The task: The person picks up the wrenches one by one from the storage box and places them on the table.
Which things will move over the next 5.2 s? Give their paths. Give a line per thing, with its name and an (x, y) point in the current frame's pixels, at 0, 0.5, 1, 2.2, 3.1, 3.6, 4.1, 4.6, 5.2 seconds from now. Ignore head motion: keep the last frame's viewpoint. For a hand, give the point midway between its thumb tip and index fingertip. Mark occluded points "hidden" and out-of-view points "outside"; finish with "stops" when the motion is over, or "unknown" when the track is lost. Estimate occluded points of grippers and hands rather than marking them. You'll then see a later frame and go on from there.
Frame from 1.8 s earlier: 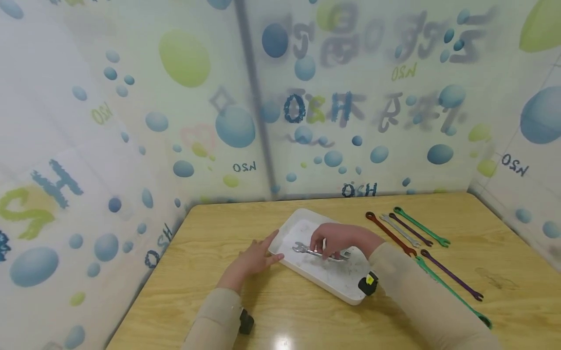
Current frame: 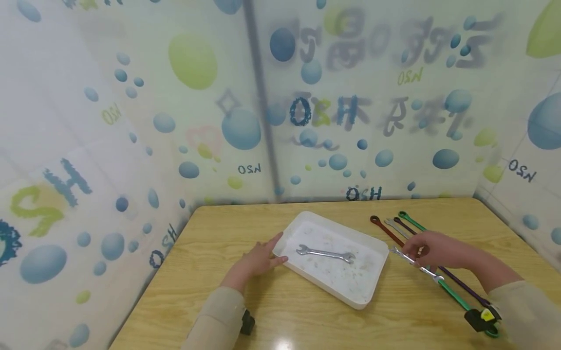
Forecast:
thin silver wrench: (417, 265) (449, 272) (468, 274) stops
right hand: (402, 261) (437, 266) (456, 266) (455, 265) (451, 256) (422, 250) (387, 247) (356, 245) (325, 243)

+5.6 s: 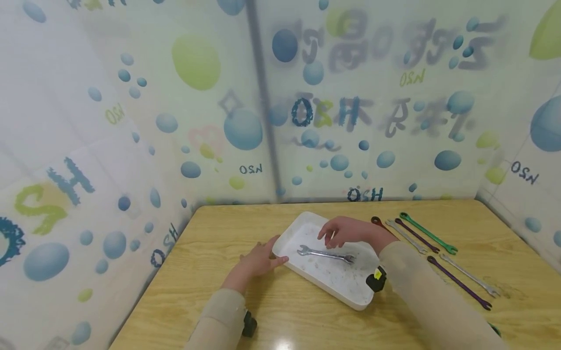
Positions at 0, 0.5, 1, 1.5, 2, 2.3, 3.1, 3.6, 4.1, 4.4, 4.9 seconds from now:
large silver open-end wrench: (326, 255) (326, 255) (326, 255) (326, 256) (325, 256) (325, 257) (328, 259) (334, 254) (342, 251) (348, 250) (362, 245)
right hand: (318, 243) (317, 250) (318, 256) (319, 257) (317, 257) (317, 258) (320, 260) (324, 255) (332, 252) (339, 250) (355, 243)

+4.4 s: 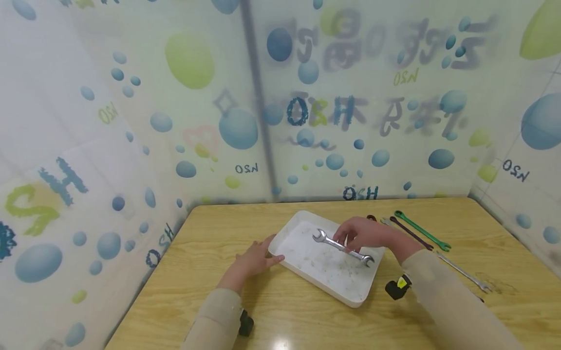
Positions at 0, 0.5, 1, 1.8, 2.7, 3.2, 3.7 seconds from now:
large silver open-end wrench: (344, 248) (358, 243) (380, 243) (431, 253) (483, 270) (493, 277) (493, 277)
right hand: (334, 248) (351, 241) (372, 240) (424, 248) (472, 262) (480, 268) (481, 269)

